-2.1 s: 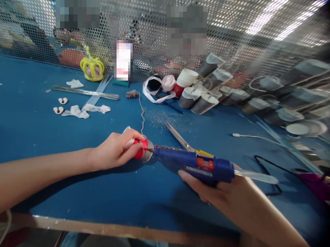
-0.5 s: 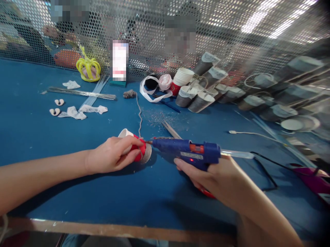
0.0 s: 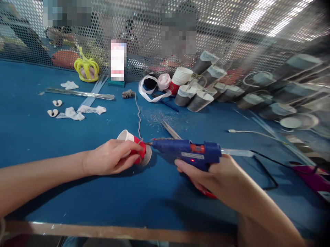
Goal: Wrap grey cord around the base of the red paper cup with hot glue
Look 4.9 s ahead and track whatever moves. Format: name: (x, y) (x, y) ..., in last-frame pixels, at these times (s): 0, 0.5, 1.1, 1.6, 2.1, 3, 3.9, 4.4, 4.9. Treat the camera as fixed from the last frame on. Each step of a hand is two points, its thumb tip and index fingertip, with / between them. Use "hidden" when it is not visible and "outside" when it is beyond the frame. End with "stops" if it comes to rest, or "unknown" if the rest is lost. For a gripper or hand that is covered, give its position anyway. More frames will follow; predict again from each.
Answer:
blue hot glue gun: (189, 153) (193, 156) (194, 157) (195, 160) (195, 162) (189, 153) (191, 155) (192, 156) (186, 149)
left hand: (137, 155)/(142, 153) (137, 154)/(141, 151) (138, 152)/(144, 147) (138, 147)/(143, 145) (139, 147)/(143, 144) (140, 153)/(142, 149) (138, 147)/(141, 145) (138, 149)/(142, 145) (139, 151)/(142, 149)
right hand: (174, 161)/(199, 182) (176, 163)/(198, 186) (179, 166)/(206, 192) unknown

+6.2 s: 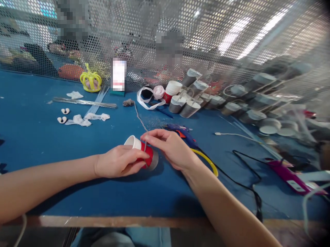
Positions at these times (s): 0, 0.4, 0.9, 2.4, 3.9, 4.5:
red paper cup: (144, 153) (143, 155) (144, 161) (146, 159) (143, 146) (140, 143)
grey cord: (143, 126) (154, 120) (151, 123) (142, 129) (141, 125) (139, 120)
left hand: (145, 161)/(148, 159) (142, 149)/(145, 147) (143, 155)/(146, 153) (145, 162)/(147, 163) (141, 147)/(145, 142) (141, 136)/(145, 131)
right hand: (144, 137)/(143, 139) (163, 127)/(163, 131) (160, 128)/(160, 134) (145, 141)/(149, 147) (154, 129)/(154, 142) (152, 138)/(156, 145)

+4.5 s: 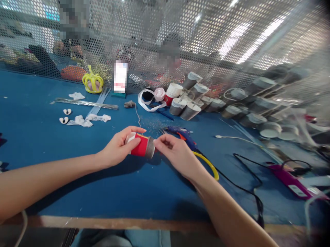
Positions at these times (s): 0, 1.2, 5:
blue hot glue gun: (181, 134) (181, 134) (186, 150)
left hand: (142, 138)/(145, 132) (141, 146)/(146, 146) (142, 152)/(147, 149)
right hand: (153, 140)/(156, 147) (188, 135)/(194, 138) (179, 163)/(183, 173)

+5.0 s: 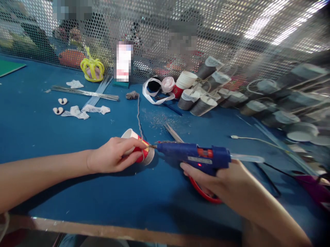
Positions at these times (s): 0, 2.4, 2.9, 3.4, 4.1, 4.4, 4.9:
blue hot glue gun: (196, 156) (195, 169) hidden hidden (195, 148) (190, 147) (207, 128)
left hand: (140, 153)/(146, 149) (140, 147)/(145, 144) (141, 146)/(145, 143) (140, 148)/(146, 145) (140, 148)/(145, 145) (140, 149)/(145, 148) (141, 154)/(146, 151)
right hand: (185, 169)/(189, 181) (182, 175)/(180, 174) unknown

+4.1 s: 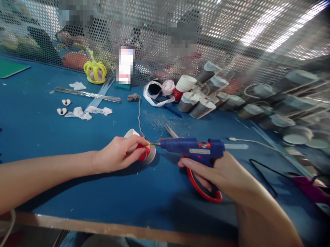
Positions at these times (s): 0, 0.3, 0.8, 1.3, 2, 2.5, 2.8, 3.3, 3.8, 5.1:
red paper cup: (142, 148) (142, 148) (142, 150) (142, 150) (145, 155) (145, 160) (149, 163) (149, 163) (149, 163) (145, 147)
blue hot glue gun: (195, 149) (191, 148) (207, 130) (195, 131) (204, 138) stops
grey cord: (139, 117) (139, 117) (139, 117) (139, 117) (158, 117) (159, 119) (152, 123) (147, 125) (144, 127) (139, 119)
left hand: (143, 148)/(147, 146) (143, 149)/(148, 148) (144, 154)/(149, 152) (145, 159)/(150, 156) (145, 158)/(152, 155) (146, 155)/(151, 153) (146, 162)/(152, 162) (146, 166)/(151, 166) (147, 166)/(152, 168) (142, 148)/(149, 144)
right hand: (178, 158)/(184, 174) (176, 156)/(179, 168) (195, 136)/(201, 143) (198, 132)/(204, 141) (162, 129)/(161, 134) (170, 126)/(170, 134) (163, 130)/(163, 138) (157, 133)/(158, 144) (149, 140)/(154, 149) (159, 129)/(159, 141)

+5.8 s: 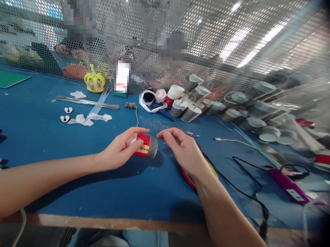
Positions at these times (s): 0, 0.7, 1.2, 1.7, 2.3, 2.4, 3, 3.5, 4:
red paper cup: (143, 145) (145, 154) (141, 148) (140, 148) (142, 146) (140, 142) (142, 147) stops
blue hot glue gun: (191, 136) (191, 136) (191, 136) (190, 136) (189, 136) (189, 140) (185, 143) stops
left hand: (143, 140)/(148, 132) (142, 150)/(150, 147) (141, 146)/(147, 145) (141, 146)/(146, 142) (141, 147)/(146, 146) (141, 147)/(146, 145) (142, 146)/(145, 144) (142, 148)/(145, 144) (142, 150)/(147, 146)
right hand: (160, 133)/(156, 138) (160, 131)/(140, 138) (203, 123)/(198, 127) unknown

